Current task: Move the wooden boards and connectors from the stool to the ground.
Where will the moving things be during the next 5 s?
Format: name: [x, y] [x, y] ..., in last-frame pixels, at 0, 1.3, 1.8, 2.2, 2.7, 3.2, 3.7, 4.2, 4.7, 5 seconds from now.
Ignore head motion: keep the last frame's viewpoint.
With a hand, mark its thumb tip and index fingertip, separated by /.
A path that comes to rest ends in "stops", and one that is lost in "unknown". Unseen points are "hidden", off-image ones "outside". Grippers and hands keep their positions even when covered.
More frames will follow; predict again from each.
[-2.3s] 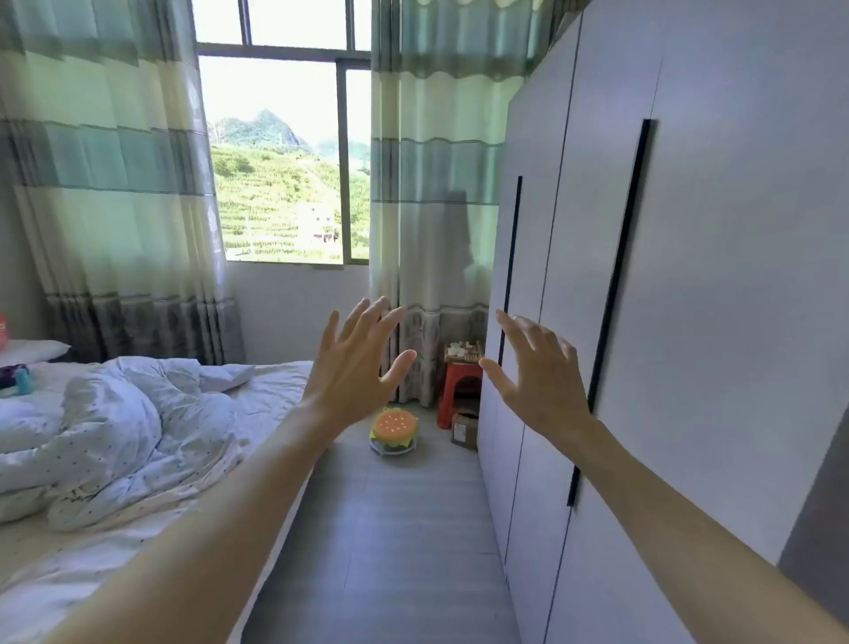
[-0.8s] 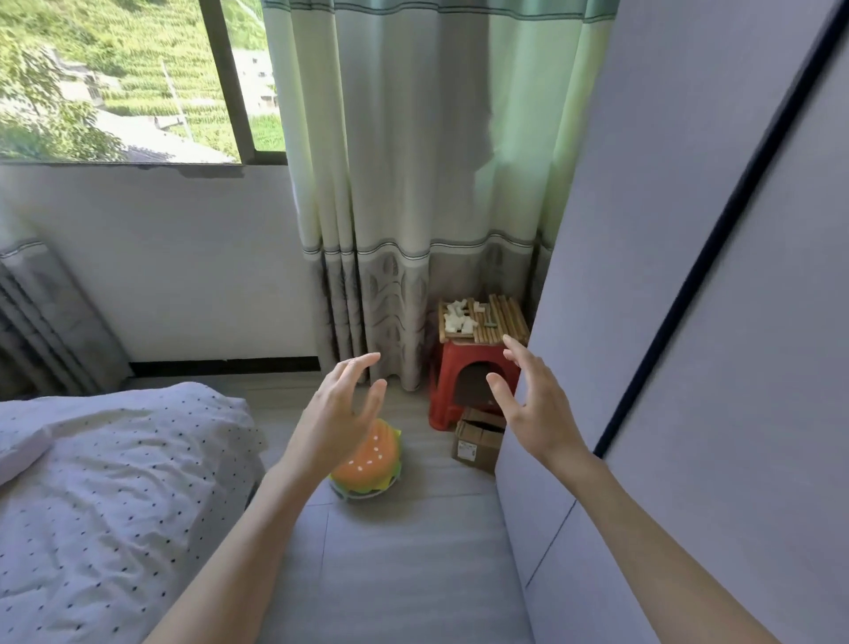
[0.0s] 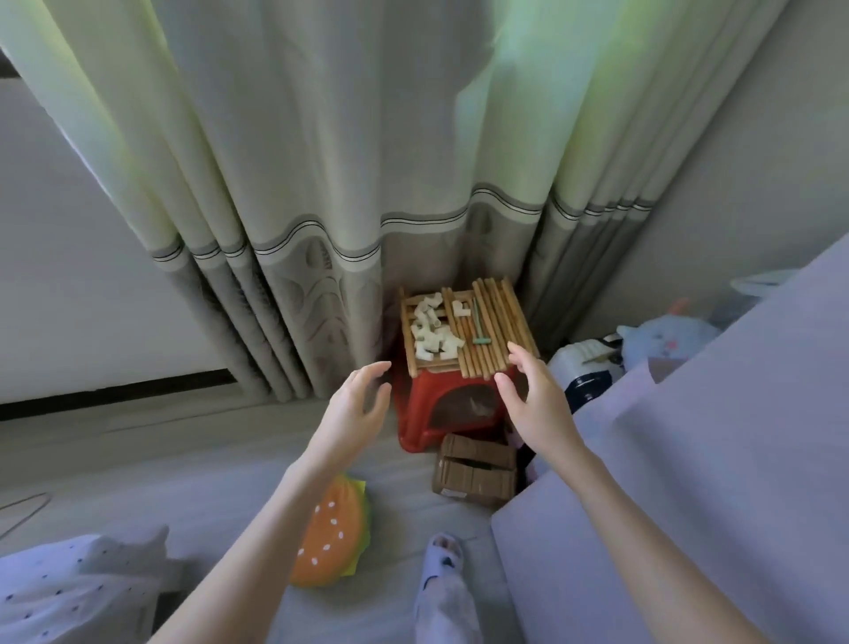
stack of slatted wooden boards: [458, 329] [456, 333] [443, 337] [430, 345] [390, 432] [420, 604] outside outside outside outside
bundle of wooden sticks: [494, 325] [487, 323] [476, 329] [468, 343] [439, 459] outside outside outside outside outside
small teal mallet: [478, 323] [477, 324] [465, 329] [455, 341] [422, 444] outside outside outside outside outside
handful of white plastic connectors: [427, 312] [427, 312] [416, 315] [404, 313] [369, 373] [439, 507] outside outside outside outside
handful of white plastic connectors: [435, 343] [430, 362] [414, 365] [390, 368] [331, 439] [362, 549] outside outside outside outside
few white plastic connectors: [460, 308] [459, 312] [448, 320] [439, 327] [413, 405] [461, 581] outside outside outside outside
left hand: [386, 384]/[392, 362] [406, 311]/[416, 320] [394, 320]/[403, 327] [373, 314]/[385, 324] [333, 359]/[340, 384] [407, 466]/[396, 493] outside outside outside outside
right hand: [497, 370]/[508, 338] [516, 305]/[517, 322] [506, 316]/[497, 324] [506, 332]/[498, 347] [498, 445]/[484, 467] outside outside outside outside outside

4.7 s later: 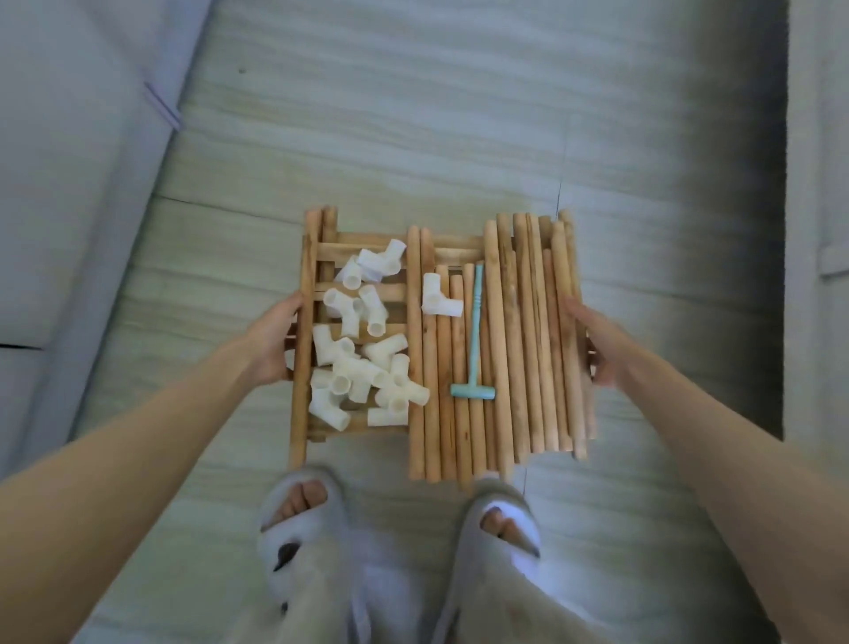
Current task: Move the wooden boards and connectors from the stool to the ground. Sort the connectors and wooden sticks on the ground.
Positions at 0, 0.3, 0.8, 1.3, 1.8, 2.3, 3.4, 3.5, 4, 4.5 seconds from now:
stack of slatted wooden boards: [431, 337] [447, 333] [454, 311] [450, 295] stops
bundle of wooden sticks: [497, 345] [498, 344] [501, 324] [495, 309] stops
small teal mallet: [475, 339] [481, 334] [483, 313] [476, 300] stops
handful of white plastic connectors: [363, 285] [389, 283] [398, 261] [402, 260] [408, 245] [414, 241] [190, 269] [194, 262] [181, 247] [181, 247]
handful of white plastic connectors: [363, 380] [384, 359] [389, 334] [393, 316] [393, 316] [393, 316] [393, 316] [393, 316] [401, 322] [391, 313]
few white plastic connectors: [439, 299] [451, 294] [457, 273] [435, 268] stops
left hand: [311, 296]/[331, 316] [348, 295]/[357, 311] [355, 271]/[369, 284] [363, 305]/[362, 277] [399, 255]/[402, 215] [399, 258]/[403, 223] [162, 278]/[163, 259] [160, 269]/[148, 248] [401, 354]/[391, 285] [384, 325]/[377, 289]
right hand: [558, 297]/[556, 322] [555, 298]/[549, 321] [558, 283]/[555, 305] [496, 316]/[514, 279] [425, 256]/[423, 208] [441, 221]/[450, 209] [189, 255]/[192, 252] [211, 258]/[213, 254] [395, 361]/[398, 282] [391, 335]/[393, 291]

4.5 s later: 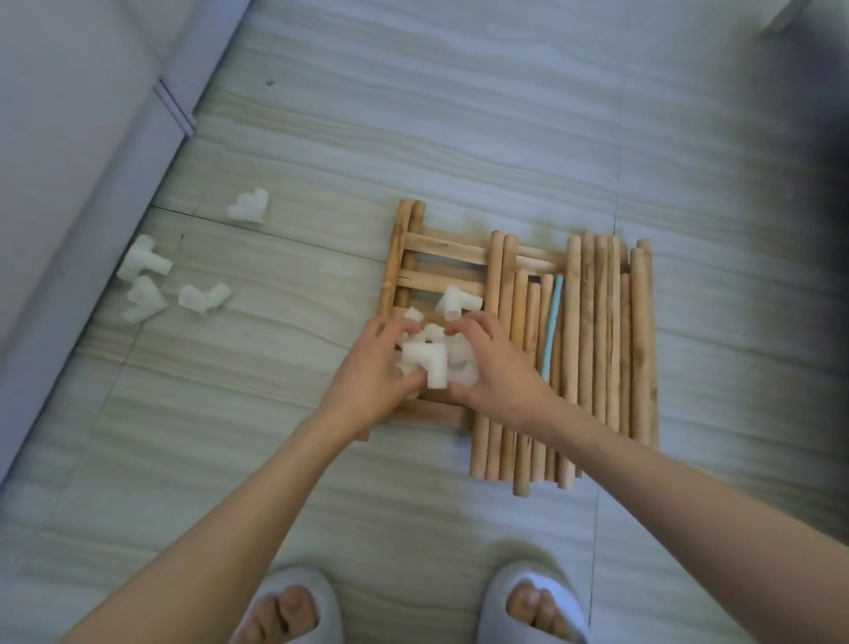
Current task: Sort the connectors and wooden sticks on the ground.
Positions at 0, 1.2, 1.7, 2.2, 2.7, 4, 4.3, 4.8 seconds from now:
small teal mallet: [552, 335] [552, 335] [552, 335] [552, 335] [552, 335] [530, 317] [390, 343] [186, 359]
handful of white plastic connectors: [432, 356] [243, 229] stops
few white plastic connectors: [456, 303] [456, 303] [440, 320] [396, 304] [265, 346] [227, 263] stops
left hand: [427, 370]/[419, 325] [262, 296]/[253, 270] [427, 333]/[441, 276] [399, 312]/[377, 284] [232, 345]/[224, 352] [407, 411]/[424, 352] [382, 334]/[380, 317] [157, 354]/[169, 356]
right hand: [437, 384]/[439, 329] [388, 254]/[372, 253] [450, 324]/[443, 282] [417, 286]/[421, 270] [303, 306]/[310, 313] [529, 346]/[533, 353] [417, 376]/[423, 370] [359, 364]/[361, 319]

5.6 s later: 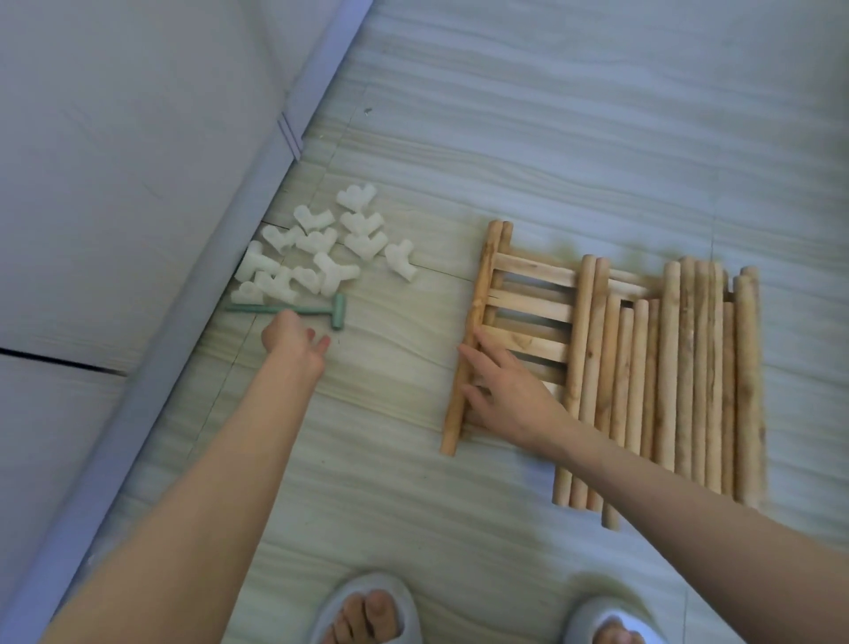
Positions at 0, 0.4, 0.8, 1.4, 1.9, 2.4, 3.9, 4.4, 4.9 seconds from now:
bundle of wooden sticks: [653, 388] [653, 388] [653, 388] [644, 393] [643, 395] [625, 387] [366, 271] [309, 297] [346, 304]
left hand: [295, 318]/[296, 312] [548, 350]/[553, 320] [606, 436]/[620, 394] [598, 399]/[582, 342] [590, 401]/[568, 347] [576, 362]/[550, 326] [356, 253]/[345, 243] [327, 343]/[327, 311] [358, 343]/[346, 297]
right hand: [464, 379]/[457, 336] [710, 370]/[731, 340] [686, 388]/[701, 352] [673, 401]/[715, 384] [662, 397]/[719, 391] [654, 371]/[716, 388] [370, 274]/[362, 276] [340, 352]/[344, 316] [360, 354]/[360, 314]

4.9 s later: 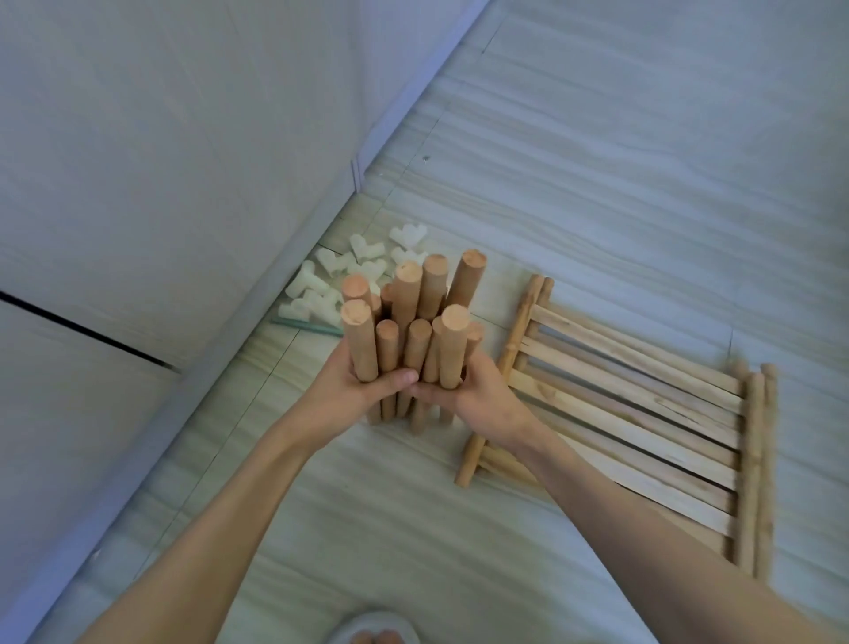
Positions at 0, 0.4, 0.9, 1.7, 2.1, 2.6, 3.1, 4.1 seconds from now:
bundle of wooden sticks: [409, 339] [410, 340] [398, 342] [274, 436] [265, 451] [254, 454] [263, 432] [190, 438]
left hand: [420, 379]/[406, 332] [421, 347]/[402, 279] [425, 327]/[416, 270] [345, 340]/[343, 328] [329, 352]/[332, 342] [313, 340]/[317, 328] [295, 322]/[291, 312] [201, 249]/[167, 229]
right hand: [412, 387]/[414, 348] [392, 382]/[401, 338] [382, 377]/[390, 333] [324, 360]/[299, 357] [334, 363]/[305, 367] [302, 359]/[298, 358] [344, 320]/[336, 322] [315, 211]/[309, 219]

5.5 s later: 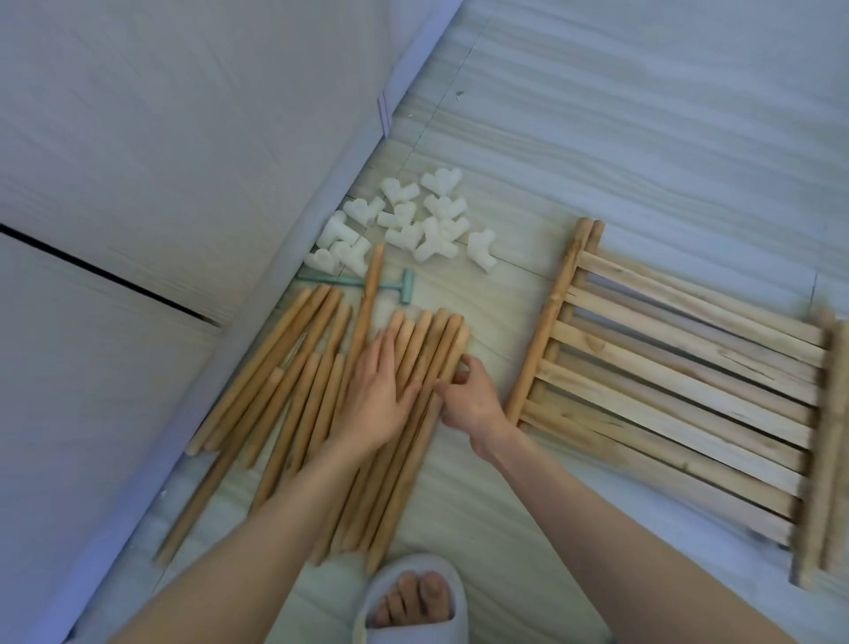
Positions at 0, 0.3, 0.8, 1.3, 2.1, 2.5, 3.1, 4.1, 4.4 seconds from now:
bundle of wooden sticks: [358, 425] [346, 420] [331, 421] [329, 416] [336, 413] [339, 411] [338, 416] [326, 423] [327, 420]
left hand: [418, 378]/[383, 327] [367, 373]/[370, 329] [314, 428]/[302, 381] [234, 477]/[205, 457] [206, 471]/[173, 473] [185, 467]/[176, 490] [195, 465]/[198, 479] [250, 491]/[269, 500] [266, 533]/[289, 549]
right hand: [432, 380]/[448, 356] [448, 358]/[465, 341] [425, 360]/[440, 332] [352, 366]/[358, 324] [326, 307]/[334, 299] [304, 295]/[311, 290] [293, 302]/[286, 294] [448, 325]/[442, 335] [459, 322]/[458, 318]

